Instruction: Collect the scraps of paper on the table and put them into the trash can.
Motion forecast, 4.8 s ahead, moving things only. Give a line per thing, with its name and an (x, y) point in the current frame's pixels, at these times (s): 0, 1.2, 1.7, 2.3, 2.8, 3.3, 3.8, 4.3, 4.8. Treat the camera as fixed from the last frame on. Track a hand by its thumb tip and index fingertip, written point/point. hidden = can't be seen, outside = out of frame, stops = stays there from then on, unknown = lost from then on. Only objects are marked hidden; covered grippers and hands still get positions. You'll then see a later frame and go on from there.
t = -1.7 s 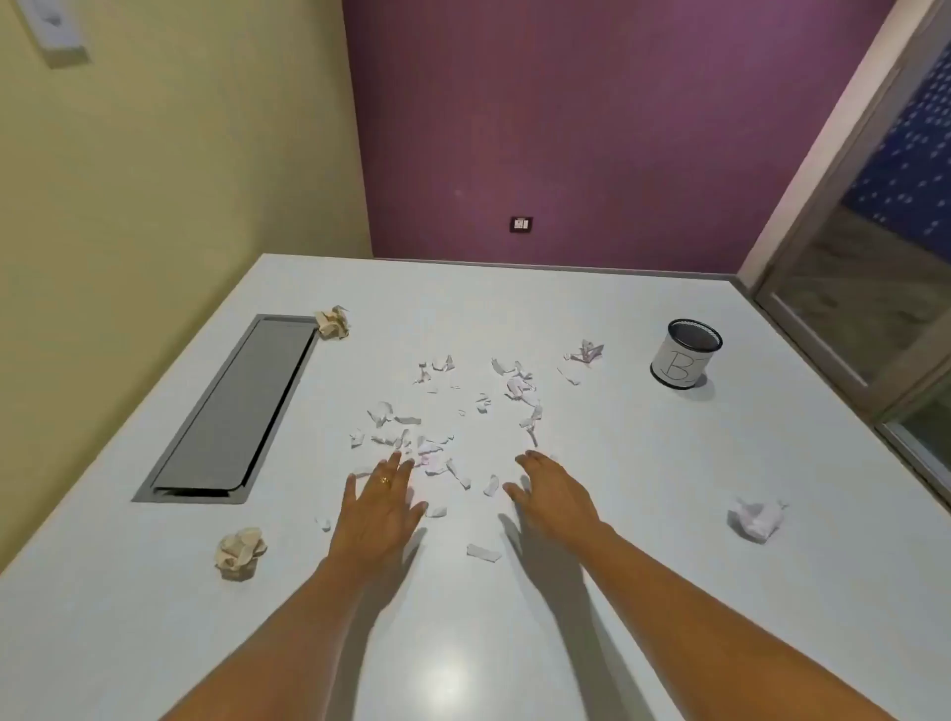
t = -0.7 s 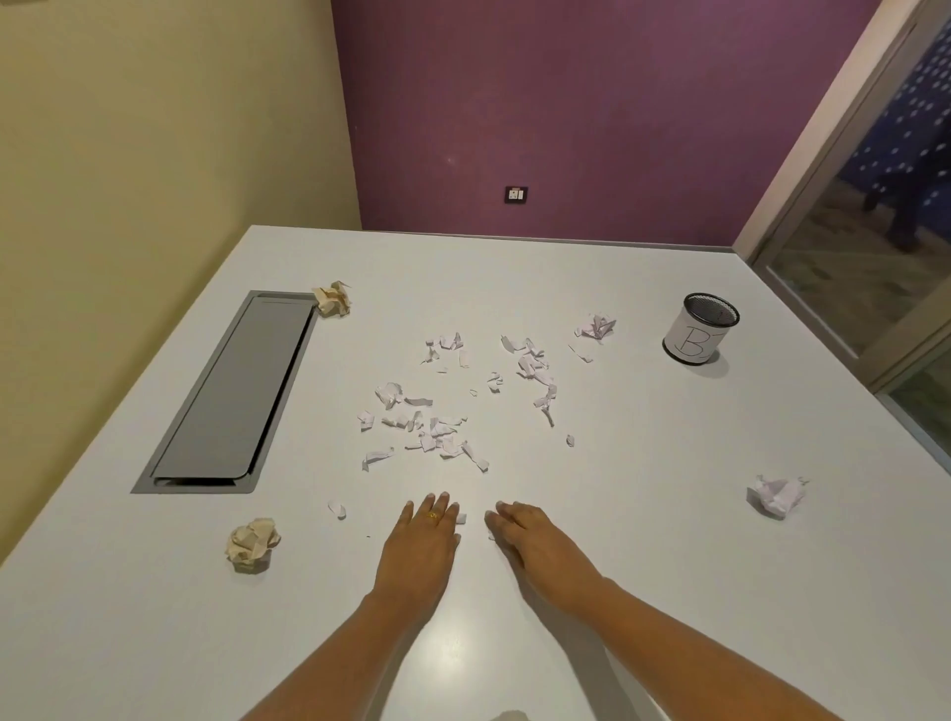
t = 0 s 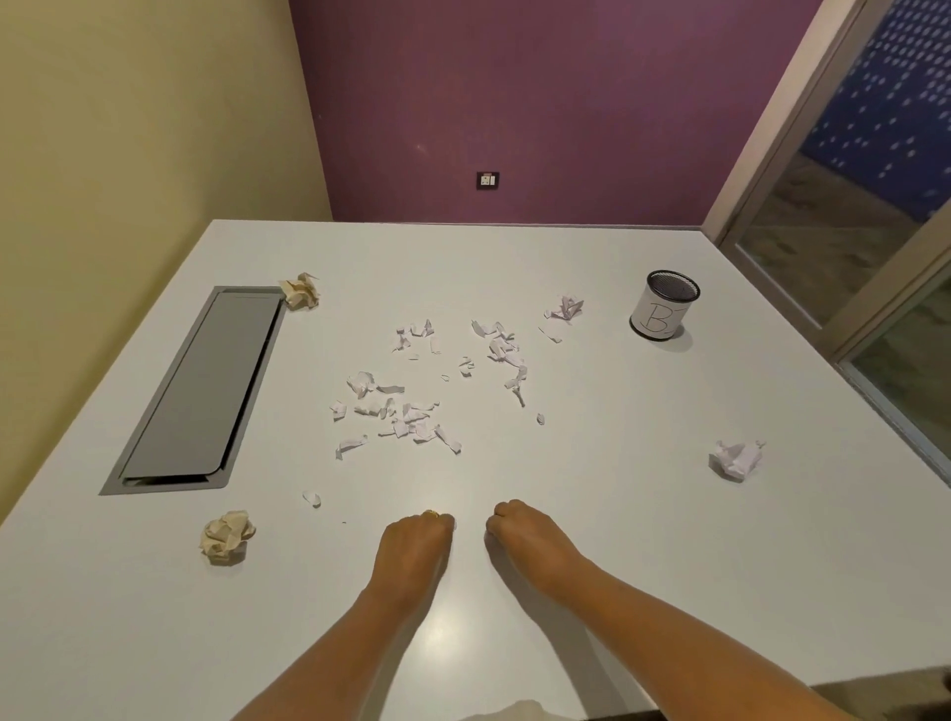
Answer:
small white paper scrap: (541, 419) (541, 419) (541, 419) (541, 419) (541, 419) hidden hidden hidden (881, 149)
twisted white paper strip: (516, 387) (516, 387) (516, 387) (516, 387) (516, 387) (514, 382) (523, 395) (598, 358) (672, 278)
left hand: (434, 565)/(435, 559) (647, 302)/(640, 309) (667, 272)/(665, 273) (609, 316)/(614, 318) (500, 384)/(506, 380) (531, 396)/(511, 377) (519, 400)/(517, 402) (593, 360)/(590, 363) (672, 275)/(665, 280)
right hand: (510, 526)/(505, 537) (686, 313)/(677, 316) (694, 276)/(682, 273) (668, 309)/(655, 309) (568, 416)/(554, 400) (560, 430)/(539, 423) (582, 429)/(563, 432) (635, 366)/(622, 369) (694, 276)/(681, 273)

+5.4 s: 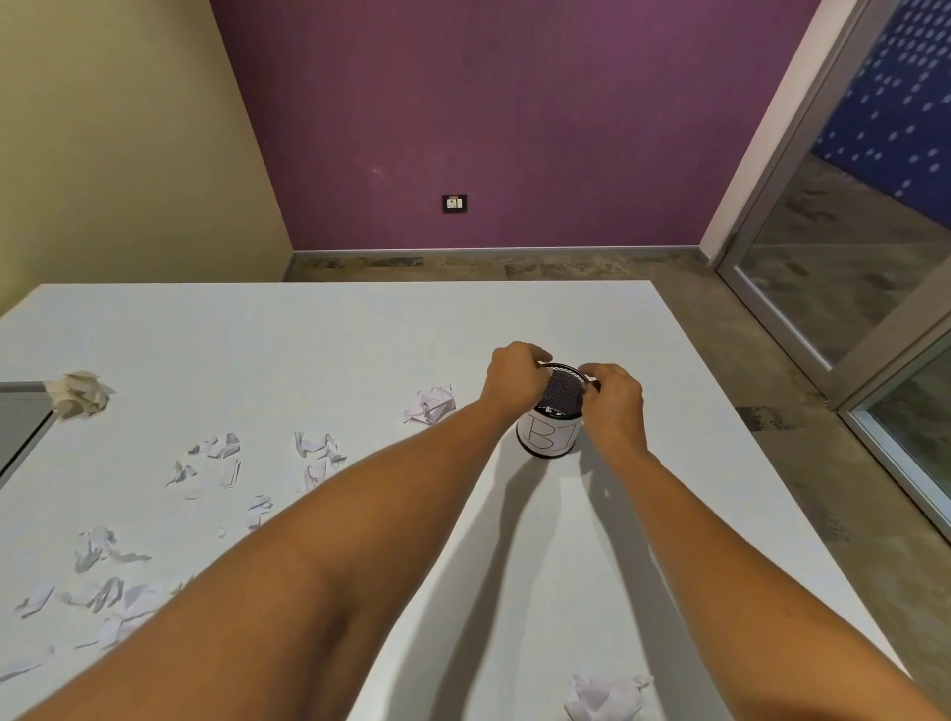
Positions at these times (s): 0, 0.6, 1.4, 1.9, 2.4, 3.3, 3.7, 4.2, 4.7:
small crinkled paper scrap: (260, 510) (260, 510) (260, 510) (273, 521) (267, 527) (524, 380) hidden hidden hidden
left hand: (541, 371)/(543, 358) (387, 449)/(401, 437) (262, 526)/(245, 485) (256, 514)/(262, 524) (262, 542)/(261, 566) (524, 383)/(515, 391) (531, 387)/(533, 374) (399, 452)/(416, 427) (198, 578)/(216, 550)
right hand: (598, 387)/(585, 368) (506, 413)/(485, 405) (396, 474)/(384, 441) (404, 503)/(393, 520) (417, 543)/(406, 551) (586, 396)/(570, 393) (584, 396)/(561, 372) (531, 431)/(512, 424) (398, 522)/(376, 523)

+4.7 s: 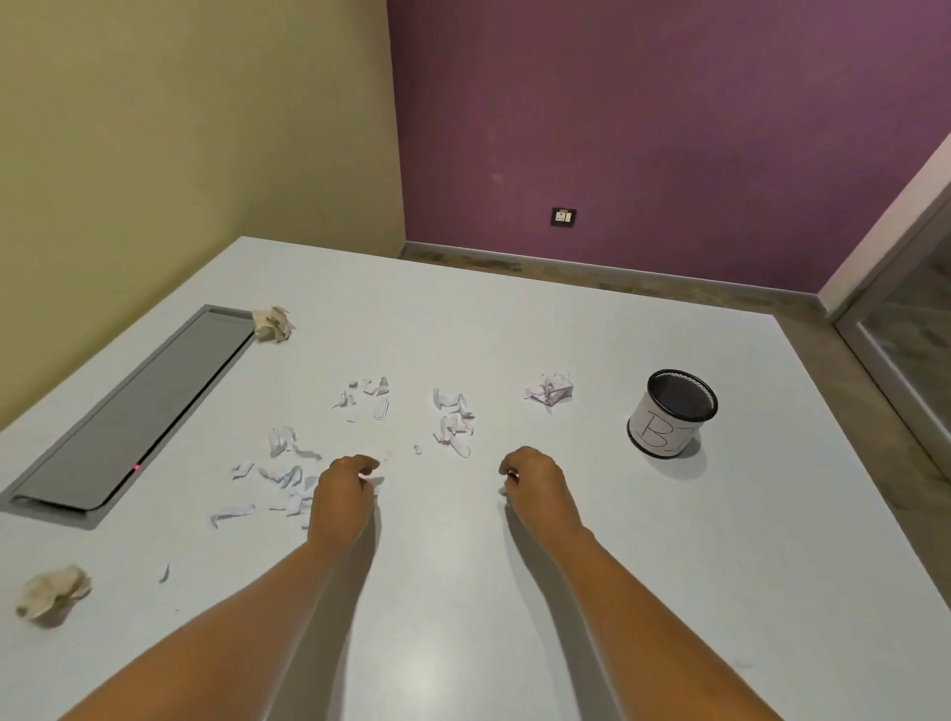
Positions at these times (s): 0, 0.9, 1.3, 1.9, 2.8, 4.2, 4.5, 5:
torn white paper piece: (297, 505) hidden hidden (325, 561) hidden hidden hidden hidden
short white paper strip: hidden hidden (316, 540) (368, 569) (394, 594) (690, 387) hidden hidden
left hand: (361, 480)/(373, 464) (305, 513)/(320, 492) (279, 598)/(283, 579) (297, 567)/(301, 587) (310, 609)/(319, 627) (665, 370)/(673, 374) (674, 365)/(680, 355) (511, 442)/(519, 428)
right hand: (523, 475)/(502, 473) (336, 551)/(322, 505) (344, 550)/(340, 543) (405, 562)/(390, 572) (428, 578)/(430, 610) (710, 390)/(689, 387) (704, 388)/(699, 365) (664, 422)/(649, 412)

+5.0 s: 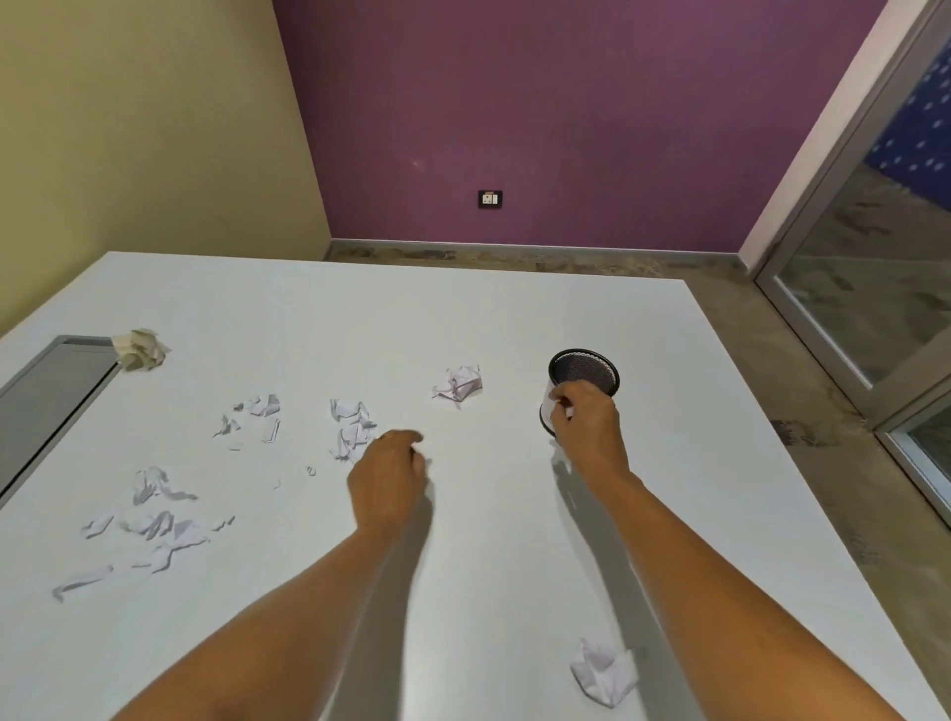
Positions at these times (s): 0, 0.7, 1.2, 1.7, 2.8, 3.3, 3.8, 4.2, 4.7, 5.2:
bunch of white paper scraps: (345, 444) (345, 444) (333, 449) (347, 469) (410, 475) (573, 373) hidden hidden hidden hidden
folded white paper scrap: (358, 433) (358, 433) (358, 433) (358, 433) (358, 433) (358, 433) (358, 433) (358, 433) (353, 438) (353, 477)
left hand: (408, 450)/(418, 433) (303, 528)/(290, 512) (304, 529)/(292, 516) (303, 528)/(292, 518) (304, 540)/(290, 520) (304, 533)/(291, 522) (305, 532)/(292, 525) (305, 537)/(291, 520) stops
right hand: (565, 406)/(551, 398) (384, 496)/(367, 474) (339, 474)/(322, 445) (359, 519)/(355, 521) (420, 475)/(409, 474) (594, 385)/(577, 366) (584, 382)/(583, 358) (441, 401)/(422, 390) (355, 457)/(350, 448) (372, 481)/(366, 483)

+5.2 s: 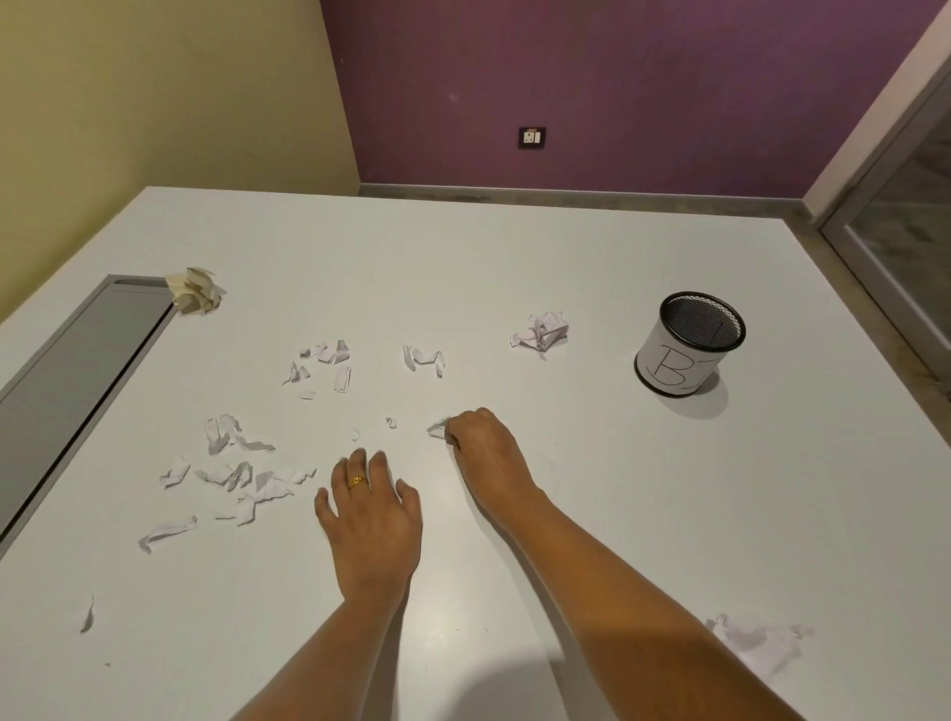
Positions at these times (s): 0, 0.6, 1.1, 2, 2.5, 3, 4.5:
folded white paper scrap: (438, 430) (588, 346) (702, 313) hidden hidden hidden hidden
right hand: (463, 435)/(454, 437) (608, 368)/(592, 354) (720, 334)/(705, 322) (505, 375)/(490, 364) (431, 368)/(415, 337) (440, 383)/(420, 381) (711, 302)/(696, 287)

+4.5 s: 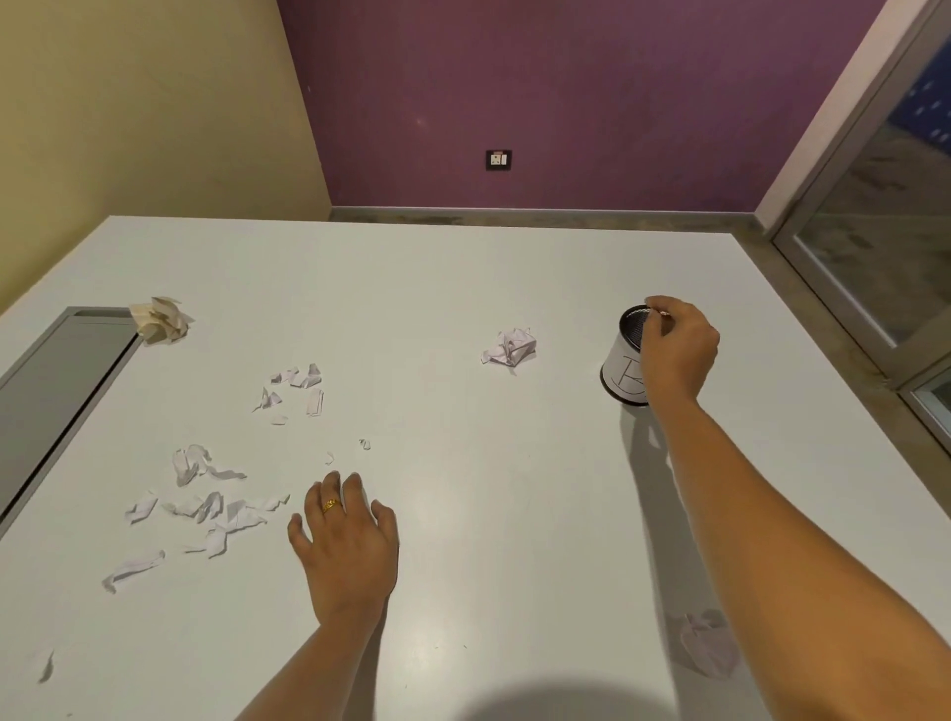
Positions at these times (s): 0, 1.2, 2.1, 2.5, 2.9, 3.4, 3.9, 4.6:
crinkled white paper piece: (244, 516) (244, 516) (288, 528) (370, 461) (604, 324) (633, 337) (657, 348) (657, 348)
left hand: (373, 509)/(353, 501) (310, 520)/(303, 489) (266, 529)/(291, 526) (365, 462)/(371, 450) (601, 323)/(610, 315) (652, 336)/(680, 338) (582, 403)/(601, 367) (387, 467)/(361, 429)
right hand: (664, 315)/(650, 301) (563, 482)/(576, 449) (563, 482)/(577, 450) (561, 481)/(575, 448) (559, 486)/(573, 452) (560, 477)/(583, 437) (569, 483)/(582, 448) (562, 482)/(576, 451)

